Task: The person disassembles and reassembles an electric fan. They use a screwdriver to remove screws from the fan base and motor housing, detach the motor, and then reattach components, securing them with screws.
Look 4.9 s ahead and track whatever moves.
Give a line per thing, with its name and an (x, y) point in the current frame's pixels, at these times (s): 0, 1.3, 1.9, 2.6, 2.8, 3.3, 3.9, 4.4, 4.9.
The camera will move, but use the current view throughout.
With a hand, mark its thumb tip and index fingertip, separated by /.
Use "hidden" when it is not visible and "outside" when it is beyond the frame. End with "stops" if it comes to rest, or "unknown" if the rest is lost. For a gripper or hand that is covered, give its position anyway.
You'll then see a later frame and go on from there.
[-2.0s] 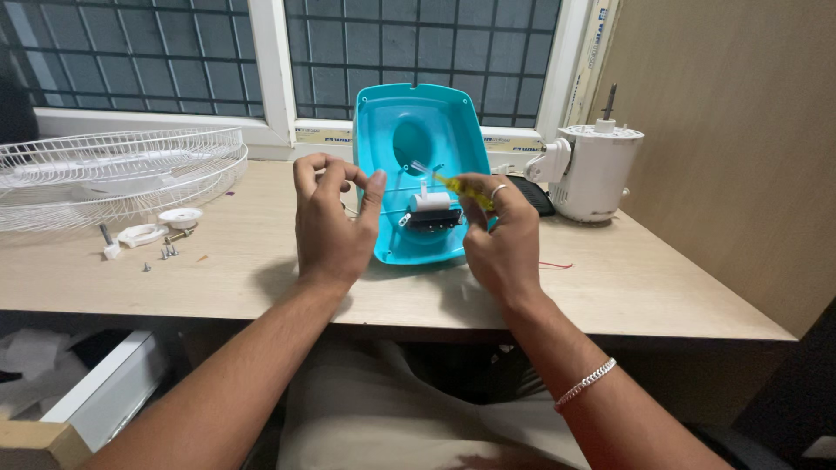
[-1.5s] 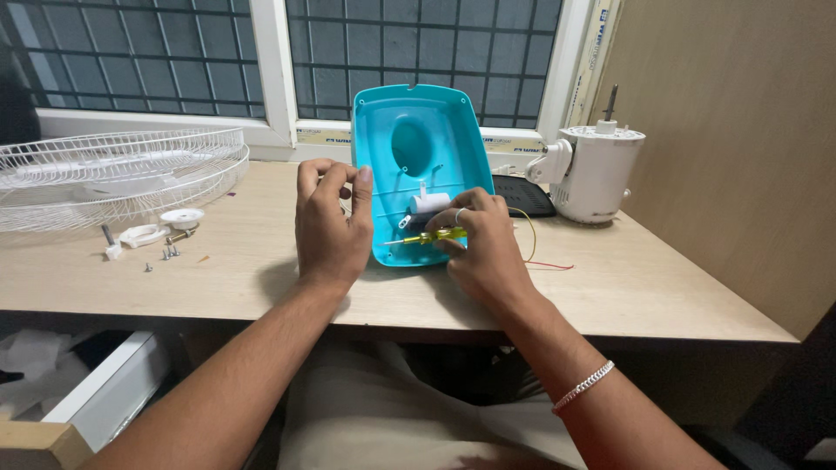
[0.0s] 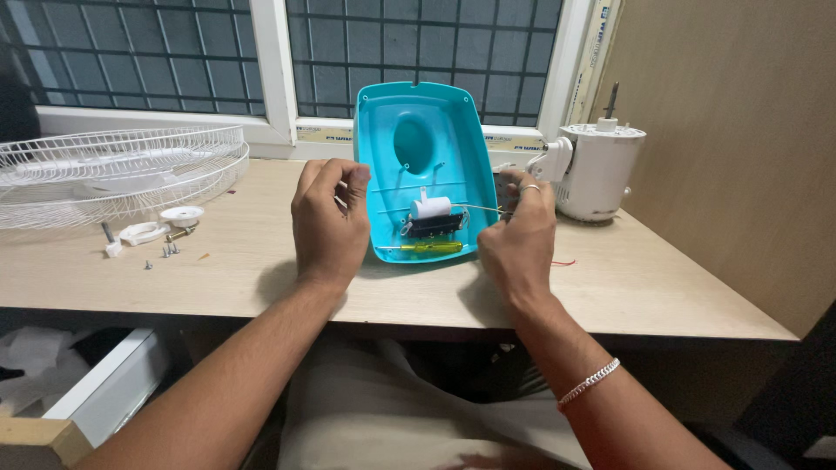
left hand: (370, 168)/(367, 179) (390, 185)/(374, 194) (357, 194)/(358, 189) (130, 270)/(108, 246) (143, 272)/(117, 247) (153, 250)/(109, 213) (430, 199)/(420, 183) (441, 245)/(430, 194) (444, 233)/(453, 201)
right hand: (504, 221)/(506, 174) (441, 250)/(424, 238) (386, 271)/(381, 256) (268, 279)/(259, 272) (274, 281)/(265, 273) (282, 289)/(281, 277) (450, 238)/(440, 243) (461, 240)/(472, 193) (445, 238)/(458, 185)

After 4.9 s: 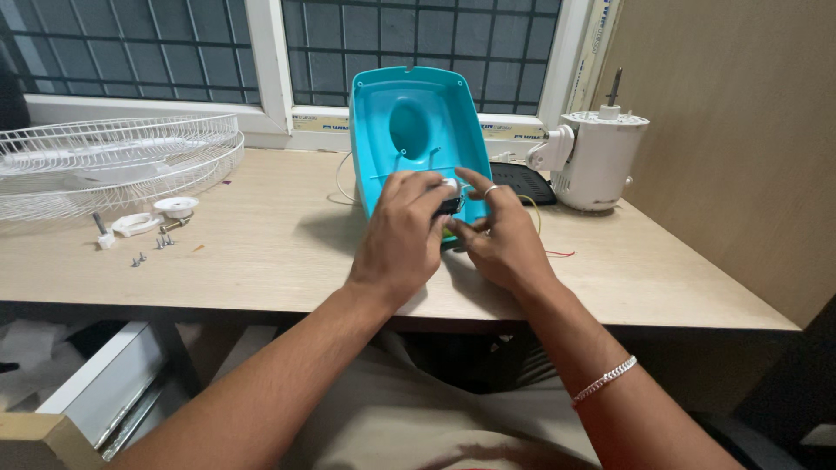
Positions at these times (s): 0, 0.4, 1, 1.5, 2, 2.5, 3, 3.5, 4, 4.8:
white cylindrical capacitor: (447, 188) (514, 171) (550, 209) stops
left hand: (444, 220)/(453, 187) (465, 229)/(473, 182) (446, 241)/(436, 189) (443, 228)/(427, 163) (389, 215)/(360, 185) (393, 217)/(378, 186) stops
right hand: (445, 225)/(458, 170) (510, 187)/(524, 165) (542, 199)/(554, 193) (449, 226)/(435, 196) (454, 206)/(447, 194) (458, 201)/(449, 192) (443, 224)/(430, 203) (449, 212)/(440, 199) (449, 205)/(437, 196) (463, 212)/(431, 188)

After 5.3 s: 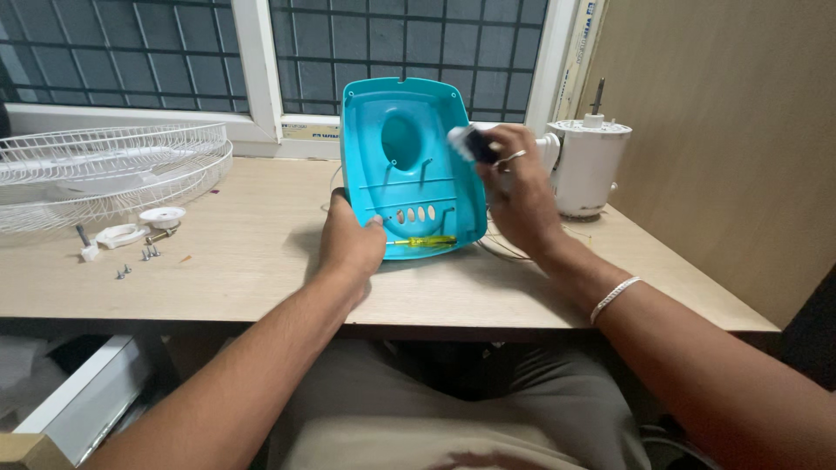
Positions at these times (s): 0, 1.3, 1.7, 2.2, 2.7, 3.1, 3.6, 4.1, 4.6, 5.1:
teal plastic fan base: (410, 166) (412, 166) (415, 166) (462, 159) (482, 147) (455, 144) (457, 147) (418, 177) (410, 176) (461, 163)
yellow screwdriver: (419, 242) (423, 242) (434, 227) (451, 204) (459, 195) (503, 142) (466, 194) (445, 222) (465, 209) (492, 204)
black switch block: (474, 145) (586, 232) stops
left hand: (377, 219)/(363, 197) (378, 232)/(369, 199) (382, 219)/(369, 199) (449, 247)/(417, 171) (457, 262)/(429, 155) (468, 260)/(448, 154) (420, 205)/(368, 167) (411, 231)/(402, 190) (397, 216)/(389, 181) (441, 196)/(442, 166)
right hand: (477, 163)/(481, 135) (444, 231)/(435, 217) (446, 230)/(422, 220) (426, 192)/(439, 174) (408, 204)/(439, 157) (491, 163)/(472, 152) (545, 150)/(511, 150) (490, 174)/(454, 174) (455, 180)/(449, 195) (499, 180)/(490, 185)

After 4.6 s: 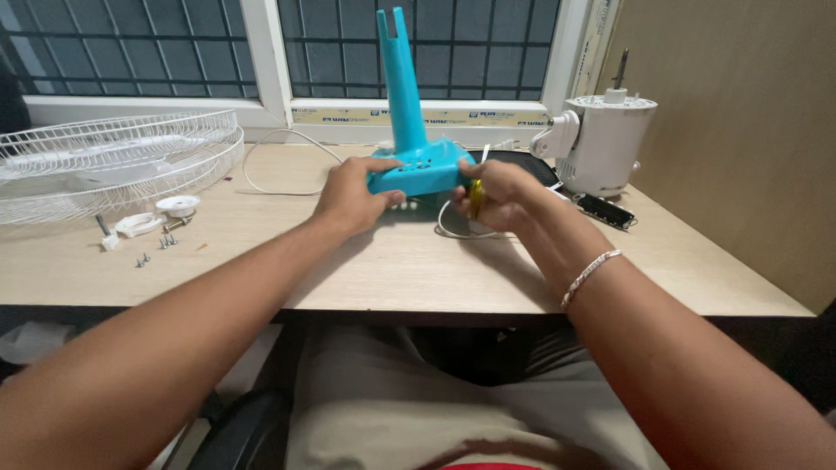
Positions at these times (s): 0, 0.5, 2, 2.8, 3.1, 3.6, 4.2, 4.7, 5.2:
teal plastic fan base: (418, 157) (472, 142) (495, 153) stops
yellow screwdriver: (475, 191) (503, 186) (434, 171) (535, 176) (519, 180) (490, 187) (485, 190) hidden hidden
white cylindrical capacitor: (558, 199) (558, 199) (558, 199) (524, 197) (527, 199) (435, 186) (433, 172) (420, 150) (425, 153)
white power cord with wires: (298, 163) (298, 163) (363, 201) (359, 122) (369, 133) (411, 190) (424, 179) (428, 164) (428, 166)
left hand: (405, 199)/(397, 163) (451, 179)/(452, 147) (376, 161)/(364, 198) (351, 95)/(341, 80) (358, 108)/(357, 97) (434, 219)/(446, 187) (416, 202)/(424, 185) (407, 169)/(421, 143) (431, 184)/(422, 168)
right hand: (466, 161)/(460, 177) (511, 161)/(502, 167) (413, 183)/(413, 193) (519, 195)/(538, 200) (514, 211)/(534, 200) (488, 205)/(482, 166) (474, 214)/(467, 190) (550, 127)/(574, 123) (568, 155)/(664, 105)

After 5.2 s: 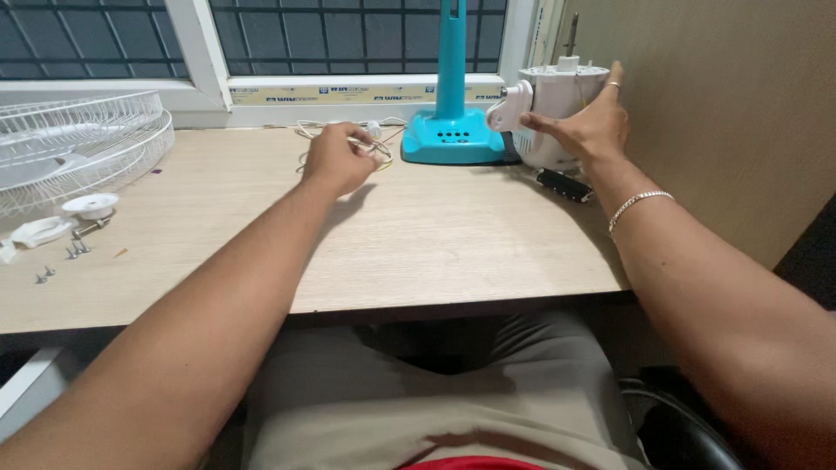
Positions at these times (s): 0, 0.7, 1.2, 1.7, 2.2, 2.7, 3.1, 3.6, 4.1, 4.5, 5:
white fan motor housing: (559, 115) (571, 110) (503, 68) (377, 109) (368, 145) (371, 139) (369, 145) (360, 158) (341, 173) stops
white plastic neck bracket: (511, 108) (523, 97) (459, 101) (371, 394) (371, 394) (371, 394) (399, 401) (414, 377) (269, 87) (285, 133) (273, 132)
white power cord with wires: (361, 142) (354, 144) (286, 153) stops
left hand: (380, 164)/(370, 146) (347, 152)/(340, 150) (365, 117)/(373, 136) (323, 86)/(390, 110) (332, 92)/(385, 119) (300, 99)/(289, 123) (391, 420)/(438, 391) (389, 441)/(443, 362) (283, 72)/(265, 60) (283, 106)/(281, 107) (261, 118)/(267, 96)
right hand: (525, 125)/(619, 67) (540, 116)/(605, 97) (469, 114)/(524, 57) (370, 165)/(418, 85) (363, 204)/(406, 88) (377, 190)/(411, 98) (379, 197)/(413, 98) (383, 202)/(403, 102) (376, 213)/(390, 112) (405, 201)/(399, 126) (419, 160)/(406, 127)

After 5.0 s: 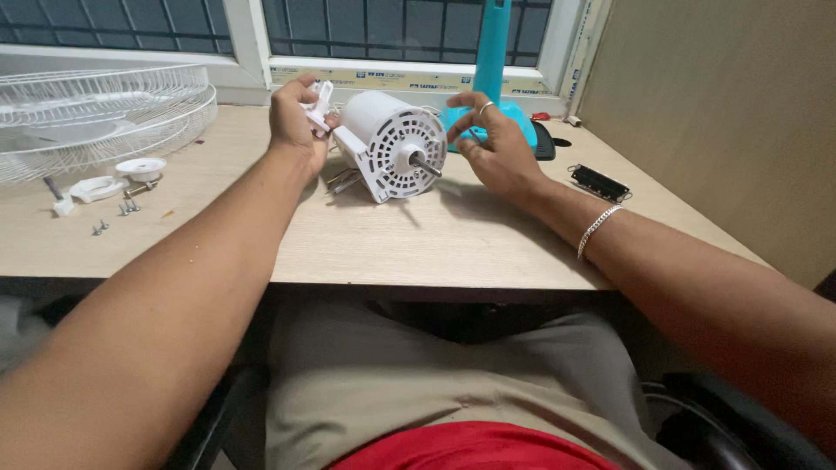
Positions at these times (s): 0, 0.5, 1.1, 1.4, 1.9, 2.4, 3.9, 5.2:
yellow screwdriver: hidden hidden hidden hidden hidden (511, 170) (527, 172) (542, 166)
white fan motor housing: (389, 144) (389, 144) (389, 144) (389, 144) (389, 144) (389, 144) (361, 130) (388, 130)
white plastic neck bracket: (319, 108) (323, 114) (319, 116) (329, 83) (403, 61) (462, 105) (466, 126) (478, 116)
left hand: (311, 93)/(316, 72) (304, 77)/(312, 104) (341, 112)/(305, 114) (357, 64)/(322, 78) (438, 94)/(383, 41) (484, 158)/(454, 75) (402, 105)/(350, 89) (396, 122)/(343, 94)
right hand: (460, 141)/(451, 108) (458, 123)/(455, 130) (478, 126)/(469, 141) (486, 125)/(479, 145) (475, 98)/(458, 124) (493, 92)/(487, 112) (486, 113)/(484, 116) (494, 110)/(489, 109)

